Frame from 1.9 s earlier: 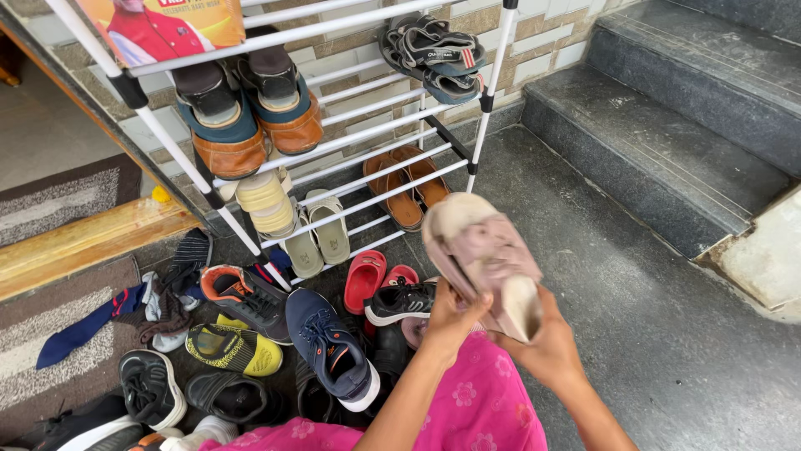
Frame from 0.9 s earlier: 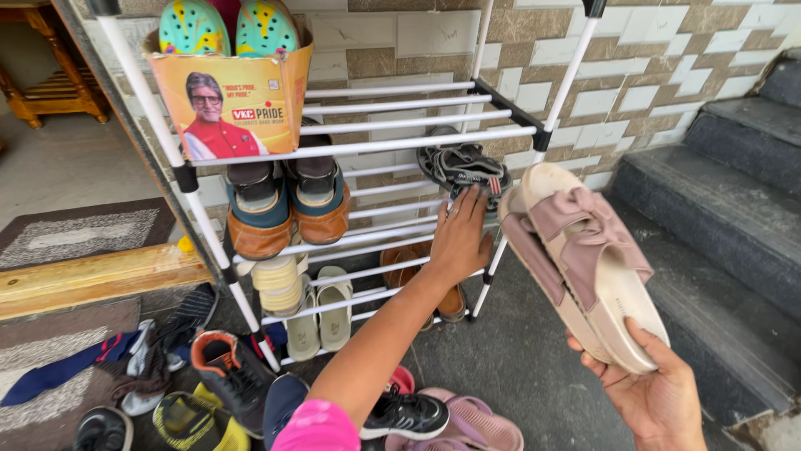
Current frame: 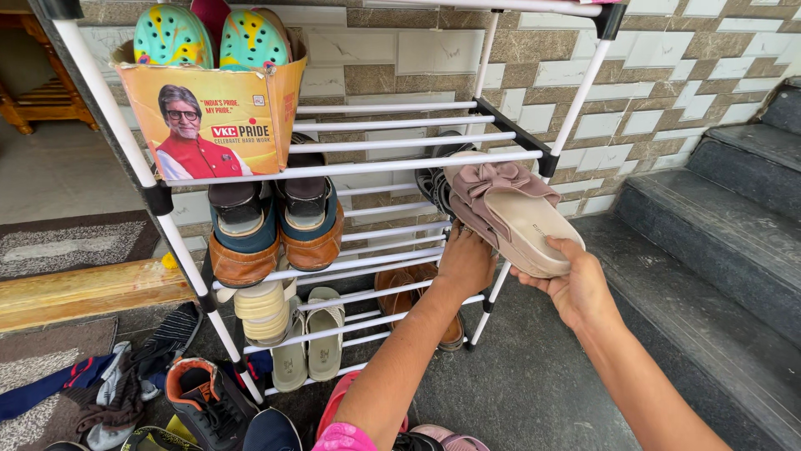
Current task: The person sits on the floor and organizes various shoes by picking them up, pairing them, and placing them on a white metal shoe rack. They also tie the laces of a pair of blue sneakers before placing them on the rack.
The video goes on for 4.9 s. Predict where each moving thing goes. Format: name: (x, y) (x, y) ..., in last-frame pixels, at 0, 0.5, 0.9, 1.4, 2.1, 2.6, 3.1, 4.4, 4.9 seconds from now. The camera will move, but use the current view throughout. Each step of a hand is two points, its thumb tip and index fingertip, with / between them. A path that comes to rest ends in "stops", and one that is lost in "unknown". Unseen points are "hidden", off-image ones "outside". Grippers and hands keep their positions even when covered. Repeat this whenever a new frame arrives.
pair of dusty pink bow slides: (513, 215) (497, 189) (493, 181) (469, 161) (472, 161) (488, 167) (490, 165) (477, 159) (472, 159)
left hand: (494, 259)/(490, 233) (494, 259)/(493, 223) (490, 267)/(491, 230) (487, 267)/(492, 226) (469, 233)/(452, 198) (468, 236)/(447, 200) (476, 226)/(462, 188) (484, 224)/(482, 195) (453, 200)/(436, 180)
right hand: (553, 237)/(531, 236) (535, 200)/(521, 204) (532, 202)/(516, 199) (499, 167)/(499, 179) (480, 201)/(501, 170) (486, 194)/(529, 163) (479, 247)/(538, 209) (492, 185)/(506, 170) (476, 196)/(510, 174)

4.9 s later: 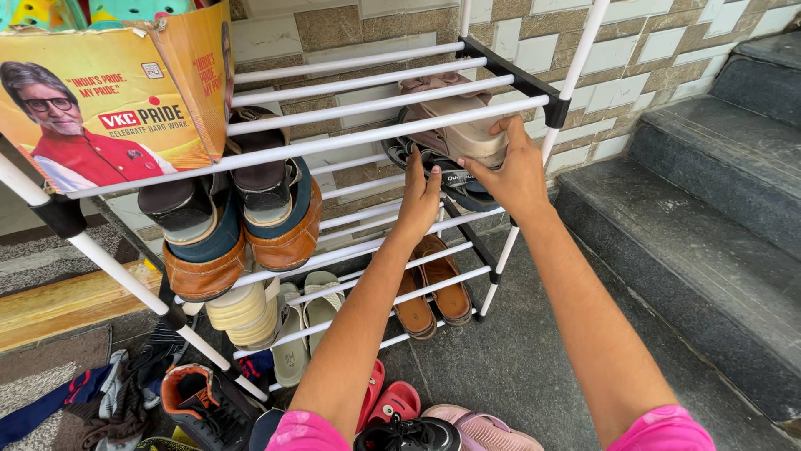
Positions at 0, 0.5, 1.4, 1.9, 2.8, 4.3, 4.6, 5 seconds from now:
left hand: (437, 168)/(415, 147) (425, 160)/(414, 137) (420, 162)/(406, 140) (433, 185)/(430, 176) outside outside outside outside
right hand: (462, 162)/(498, 132) (460, 153)/(499, 126) (470, 157)/(513, 123) (462, 442)/(466, 429) (432, 449)/(434, 444) (467, 204)/(547, 174) (473, 229)/(545, 206) outside/(492, 422)

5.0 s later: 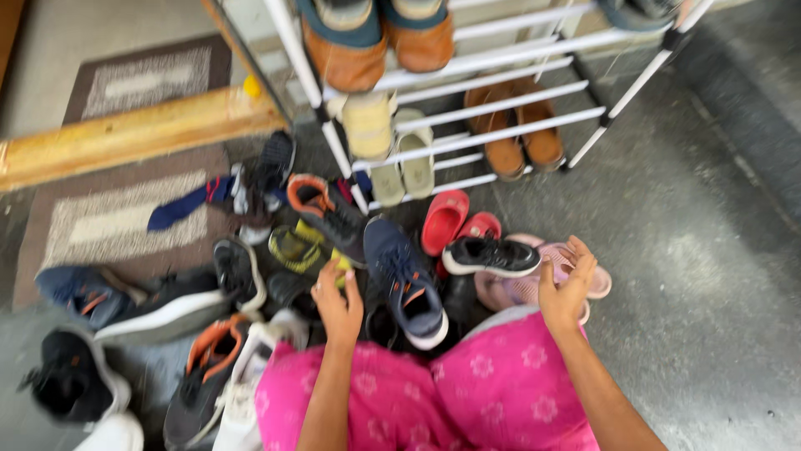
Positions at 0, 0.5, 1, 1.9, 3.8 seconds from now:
navy sneaker with orange accents: (85, 294) (85, 294) (85, 294) (85, 294) (63, 256)
left hand: (350, 274)/(337, 260) (343, 284)/(342, 284) (353, 298)/(345, 281) (359, 300)/(354, 288) (23, 248)/(12, 254)
right hand: (548, 259)/(573, 237) (525, 277)/(526, 279) (520, 275)/(523, 275) (517, 284)/(520, 287) (471, 264)/(474, 260)

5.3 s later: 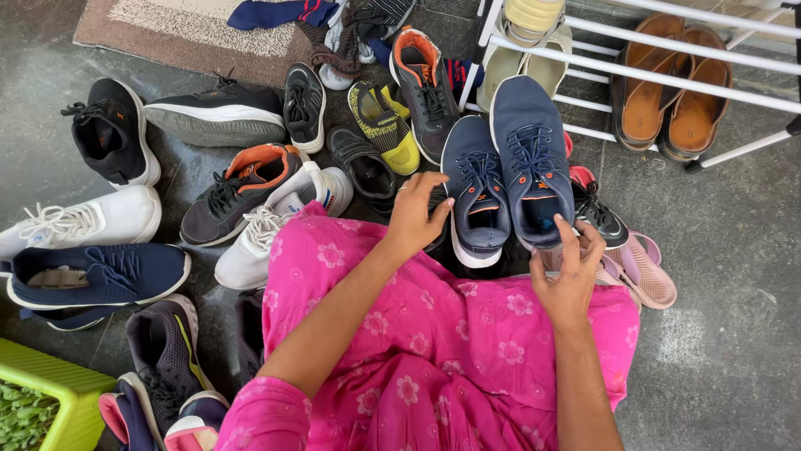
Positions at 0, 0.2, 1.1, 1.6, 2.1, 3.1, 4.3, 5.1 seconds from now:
navy sneaker with orange accents: (476, 190) (477, 191) (440, 201) stops
navy sneaker with orange accents: (531, 159) (531, 161) (499, 191) stops
left hand: (459, 204)/(451, 178) (474, 219)/(461, 168) (445, 210)/(460, 181) (448, 187)/(449, 173) (418, 170)/(430, 171) (421, 168)/(433, 172) (420, 168)/(434, 172) (417, 165)/(428, 167)
right hand: (536, 256)/(560, 219) (527, 254)/(561, 217) (494, 264)/(527, 242) (526, 236)/(533, 223) (511, 199)/(516, 193) (519, 200)/(521, 197) (515, 203)/(521, 199) (533, 200)/(537, 199)

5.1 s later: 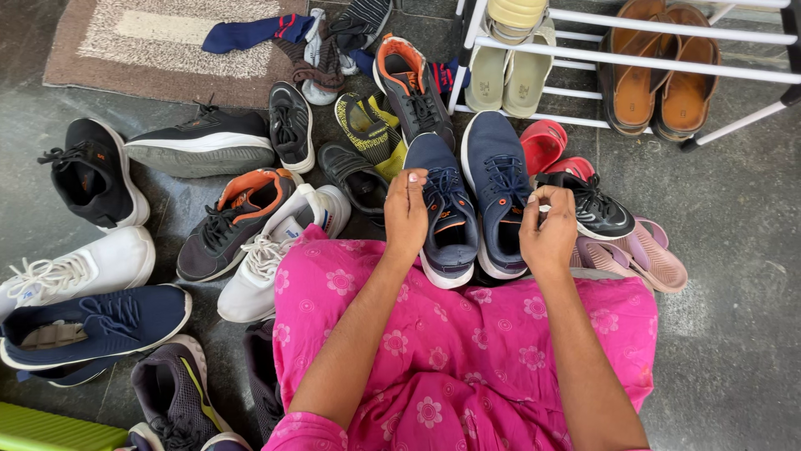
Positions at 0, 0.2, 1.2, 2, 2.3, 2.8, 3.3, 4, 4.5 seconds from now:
left hand: (411, 175)/(423, 175) (408, 175)/(417, 172) (408, 178)/(414, 174) (418, 186)/(419, 178) (418, 186)/(419, 178) (419, 186)/(421, 178) (428, 192)/(422, 174) (417, 195)/(407, 178) (432, 207)/(419, 179)
right hand: (534, 198)/(538, 196) (542, 196)/(544, 192) (517, 205)/(533, 182) (518, 206)/(527, 183) (511, 205)/(523, 177) (552, 209)/(566, 203) (553, 219)/(556, 215) (448, 230)/(448, 194) (454, 227)/(438, 177)

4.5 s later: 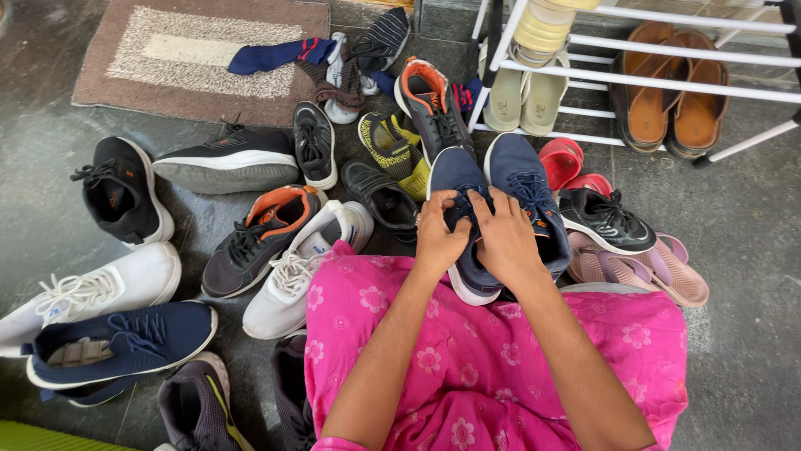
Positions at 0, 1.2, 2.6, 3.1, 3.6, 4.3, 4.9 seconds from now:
navy sneaker with orange accents: (463, 223) (483, 228) (534, 229) (654, 109) (631, 26) stops
navy sneaker with orange accents: (527, 198) (538, 198) (580, 213) (708, 103) (675, 25) (676, 32) (707, 15)
left hand: (465, 221)/(453, 194) (444, 202)/(446, 200) (448, 199)/(452, 196) (479, 206)/(477, 197) (490, 208)/(480, 188) (491, 209)/(481, 188) (480, 218)/(482, 189)
right hand: (488, 240)/(474, 191) (509, 308)/(500, 248) (543, 311)/(557, 273) (635, 194)/(657, 154) (619, 86)/(642, 37) (632, 86)/(735, 21) (698, 40)/(763, 24)

